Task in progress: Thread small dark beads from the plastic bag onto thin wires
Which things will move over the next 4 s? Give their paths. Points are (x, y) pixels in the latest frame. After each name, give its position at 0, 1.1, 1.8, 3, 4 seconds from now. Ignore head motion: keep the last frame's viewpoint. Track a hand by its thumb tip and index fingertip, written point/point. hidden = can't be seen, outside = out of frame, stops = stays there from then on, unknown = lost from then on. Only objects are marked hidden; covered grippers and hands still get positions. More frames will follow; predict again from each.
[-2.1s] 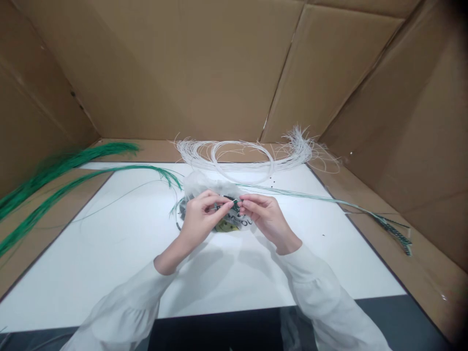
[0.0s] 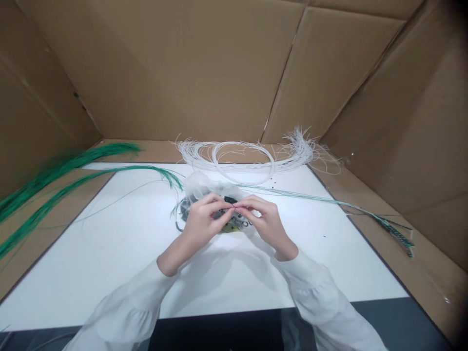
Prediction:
right hand: (239, 208)/(233, 208) (241, 204)/(237, 206) (242, 211)/(241, 216) (244, 207)/(248, 200) (242, 209)/(246, 202)

